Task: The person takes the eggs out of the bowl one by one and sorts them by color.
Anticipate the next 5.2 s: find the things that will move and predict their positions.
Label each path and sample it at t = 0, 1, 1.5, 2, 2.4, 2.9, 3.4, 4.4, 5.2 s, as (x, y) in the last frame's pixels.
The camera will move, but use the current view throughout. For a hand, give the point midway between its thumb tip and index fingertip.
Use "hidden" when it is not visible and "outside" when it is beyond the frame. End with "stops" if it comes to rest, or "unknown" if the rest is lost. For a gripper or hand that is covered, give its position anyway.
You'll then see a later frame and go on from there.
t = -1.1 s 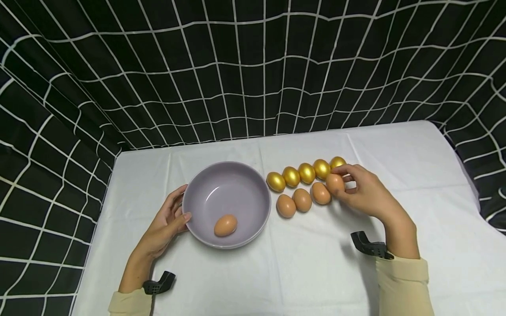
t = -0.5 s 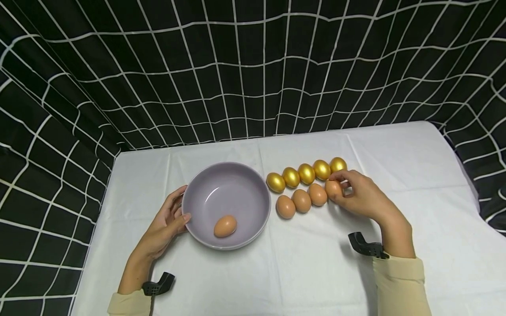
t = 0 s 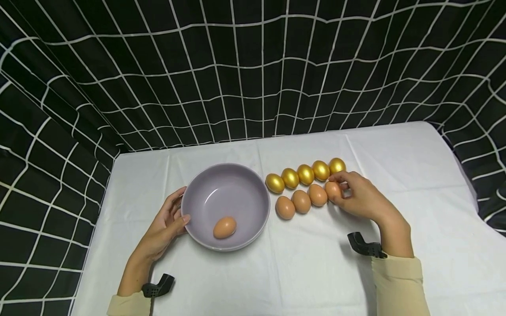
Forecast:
right hand: (334, 186) (314, 174) (275, 180) (243, 206) (228, 221) (231, 226) (235, 224) (238, 218) (238, 219)

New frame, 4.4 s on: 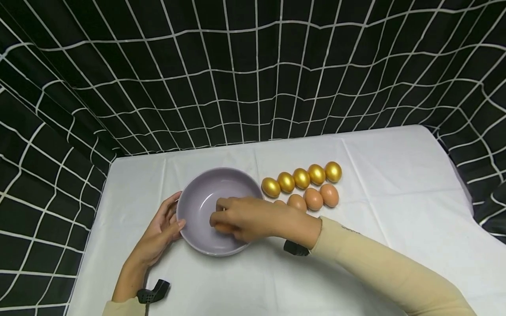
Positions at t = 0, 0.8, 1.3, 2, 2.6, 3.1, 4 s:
brown egg: (224, 226) (222, 226) (232, 209) (288, 185) (320, 175) (342, 178) (347, 189)
right hand: (233, 222) (233, 223) (245, 207) (297, 183) (324, 172) (343, 174) (344, 183)

